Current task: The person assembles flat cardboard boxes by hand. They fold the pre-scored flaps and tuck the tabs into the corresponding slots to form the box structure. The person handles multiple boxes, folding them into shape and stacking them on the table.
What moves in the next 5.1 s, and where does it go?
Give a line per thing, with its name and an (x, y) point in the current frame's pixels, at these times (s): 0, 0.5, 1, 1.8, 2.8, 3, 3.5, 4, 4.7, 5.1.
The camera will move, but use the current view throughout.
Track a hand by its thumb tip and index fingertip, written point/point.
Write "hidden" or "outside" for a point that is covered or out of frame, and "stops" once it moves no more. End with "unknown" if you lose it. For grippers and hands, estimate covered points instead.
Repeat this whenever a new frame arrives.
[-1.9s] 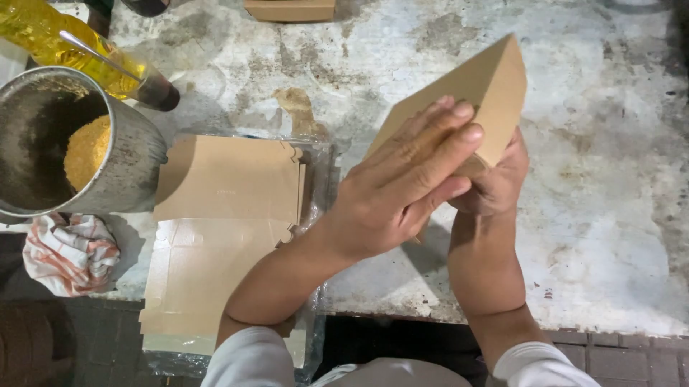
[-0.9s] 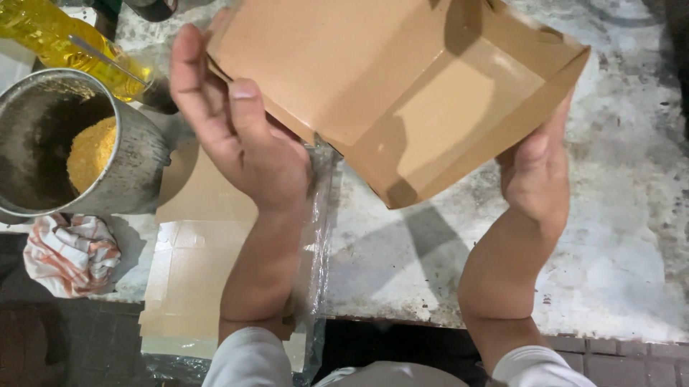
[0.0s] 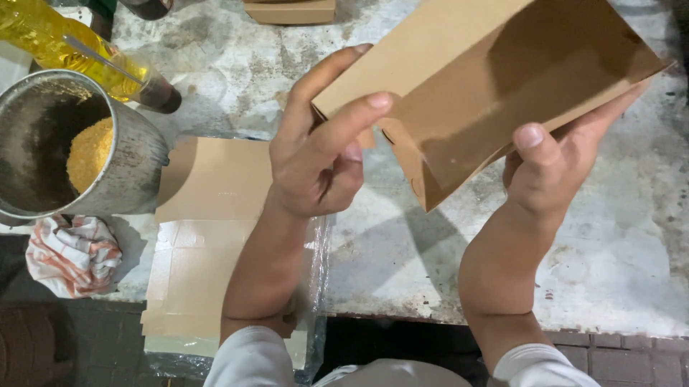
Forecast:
folded brown cardboard box: (479, 81) (534, 74) (543, 71) (465, 68) (443, 63) (450, 56) (492, 82) (410, 100) (421, 30) (398, 10)
left hand: (342, 133)/(378, 96) (380, 155)/(443, 157) (440, 154)/(454, 154) (404, 153)/(422, 127) (439, 147)/(429, 130) (421, 128)/(418, 115) (443, 129)/(463, 119) (396, 105)/(418, 104) (413, 260)/(424, 219) (411, 255)/(421, 198)
right hand: (529, 121)/(635, 40) (532, 119)/(640, 50) (541, 114)/(637, 57) (429, 120)/(454, 94) (476, 135)/(523, 42) (469, 121)/(521, 68) (523, 119)/(537, 78) (523, 132)/(535, 37) (458, 43)/(471, 38) (435, 20)/(444, 18)

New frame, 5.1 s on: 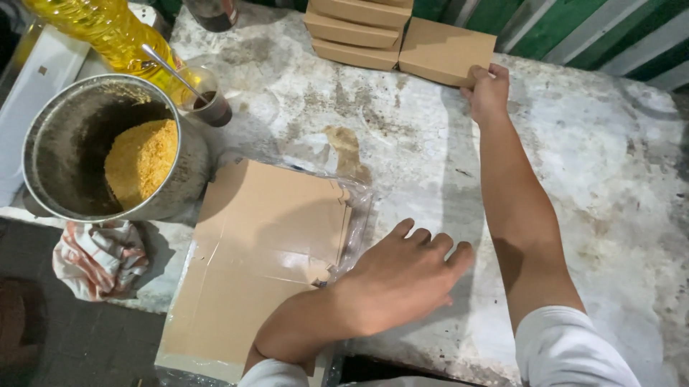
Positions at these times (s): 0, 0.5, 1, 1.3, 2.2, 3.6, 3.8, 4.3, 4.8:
flat die-cut cardboard box blank: (261, 258) (261, 258) (261, 258) (261, 258) (263, 183) (238, 195) (238, 196) (241, 201) (235, 196)
left hand: (446, 301)/(465, 246) (450, 306)/(453, 262) (438, 362)/(443, 332) (399, 369)/(410, 319) (320, 261)/(302, 217) (280, 259)/(281, 258) (284, 265)/(279, 244) (282, 268)/(279, 254) (258, 268)/(272, 257)
right hand: (477, 67)/(485, 66) (457, 202)/(455, 206) outside outside/(401, 384) (414, 377)/(409, 368) (413, 368)/(400, 370) (420, 338)/(412, 335) (428, 260)/(415, 252) (442, 155)/(440, 150)

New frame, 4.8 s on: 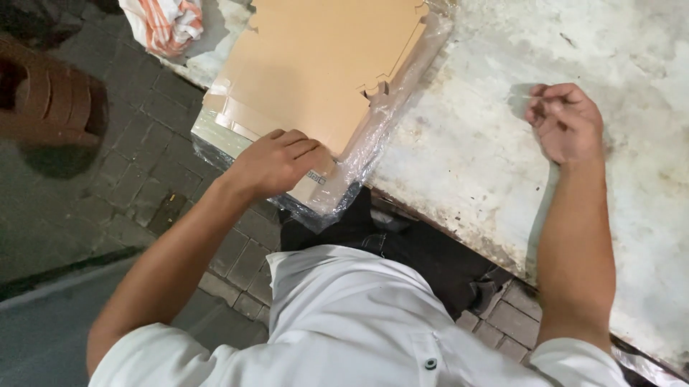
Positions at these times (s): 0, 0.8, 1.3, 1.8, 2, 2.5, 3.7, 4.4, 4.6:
flat die-cut cardboard box blank: (312, 65) (325, 71) (328, 63) (330, 66) (328, 64) (328, 67) stops
left hand: (305, 159)/(323, 153) (321, 166)/(317, 161) (340, 143)/(312, 140) (378, 113)/(354, 94) (371, 109)/(355, 94) (354, 105)/(366, 122) (370, 99)/(358, 87) (387, 98)/(369, 64) (364, 102)/(358, 107)
right hand: (550, 106)/(550, 97) (560, 108)/(557, 106) (558, 108)/(557, 108) (554, 112)/(553, 111) (557, 115)/(554, 113) (554, 117)/(551, 115) (549, 119)/(548, 113) stops

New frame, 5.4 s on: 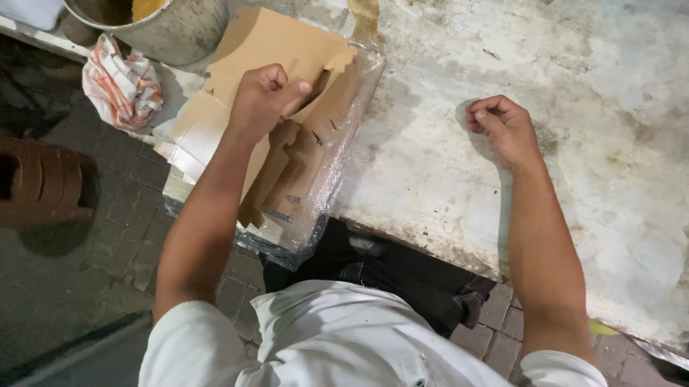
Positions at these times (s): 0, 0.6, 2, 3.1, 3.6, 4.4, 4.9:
flat die-cut cardboard box blank: (258, 108) (245, 110) (488, 113) (532, 66) (521, 86) (523, 98) (533, 99)
left hand: (304, 85)/(282, 98) (294, 103)/(280, 113) (401, 103)/(411, 126) (503, 179)/(514, 148) (451, 97)/(447, 83) (443, 82)/(428, 112) (463, 114)/(471, 107)
right hand: (479, 113)/(476, 107) (465, 115)/(464, 111) (559, 106)/(581, 93) (546, 124)/(507, 101) (573, 128)/(535, 101) (562, 127)/(545, 139) (564, 126)/(545, 146)

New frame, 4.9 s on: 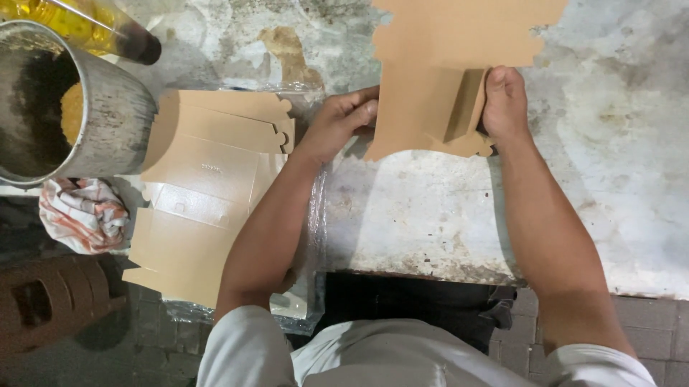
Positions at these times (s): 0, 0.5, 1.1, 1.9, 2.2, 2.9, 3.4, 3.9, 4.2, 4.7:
flat die-cut cardboard box blank: (452, 56) (442, 60) (430, 50) (466, 114) (450, 63) (437, 77) (441, 83) (440, 88) (439, 83) (445, 79)
left hand: (378, 104)/(390, 88) (353, 86)/(375, 100) (343, 82)/(359, 84) (337, 108)/(373, 106) (375, 129)/(379, 122) (388, 124)/(379, 134) (409, 139)/(383, 117) (401, 138)/(379, 111) (399, 141)/(377, 113) (399, 181)/(388, 126)
right hand: (498, 71)/(490, 95) (499, 69)/(479, 94) (494, 82)/(481, 60) (531, 44)/(512, 38) (635, 22)/(630, 25) (432, 113)/(454, 114) (411, 142)/(450, 123) (439, 122)/(467, 100) (425, 120)/(464, 100) (464, 95)/(474, 93)

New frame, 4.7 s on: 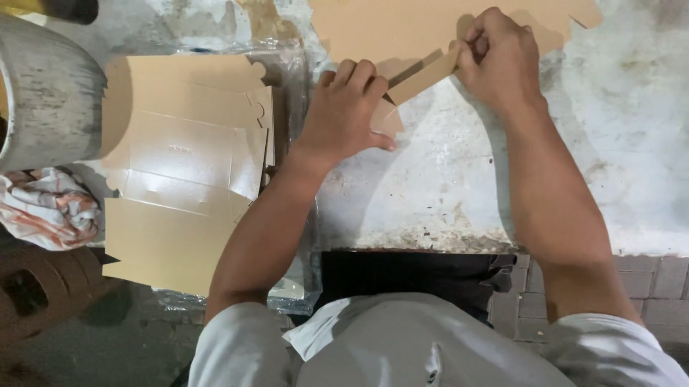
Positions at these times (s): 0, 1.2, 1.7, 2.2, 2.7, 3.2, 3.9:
flat die-cut cardboard box blank: (441, 27) (436, 45) (431, 53) (425, 62) (433, 58) (447, 39) (447, 46)
left hand: (391, 151)/(376, 89) (380, 129)/(384, 97) (384, 112)/(365, 114) (385, 128)/(371, 91) (383, 133)/(375, 87) (334, 88)/(333, 55) (369, 77)/(343, 51)
right hand: (463, 46)/(475, 42) (401, 126)/(409, 75) (389, 116)/(417, 83) (390, 120)/(418, 87) (399, 119)/(419, 89) (395, 144)/(399, 85) (487, 109)/(485, 105)

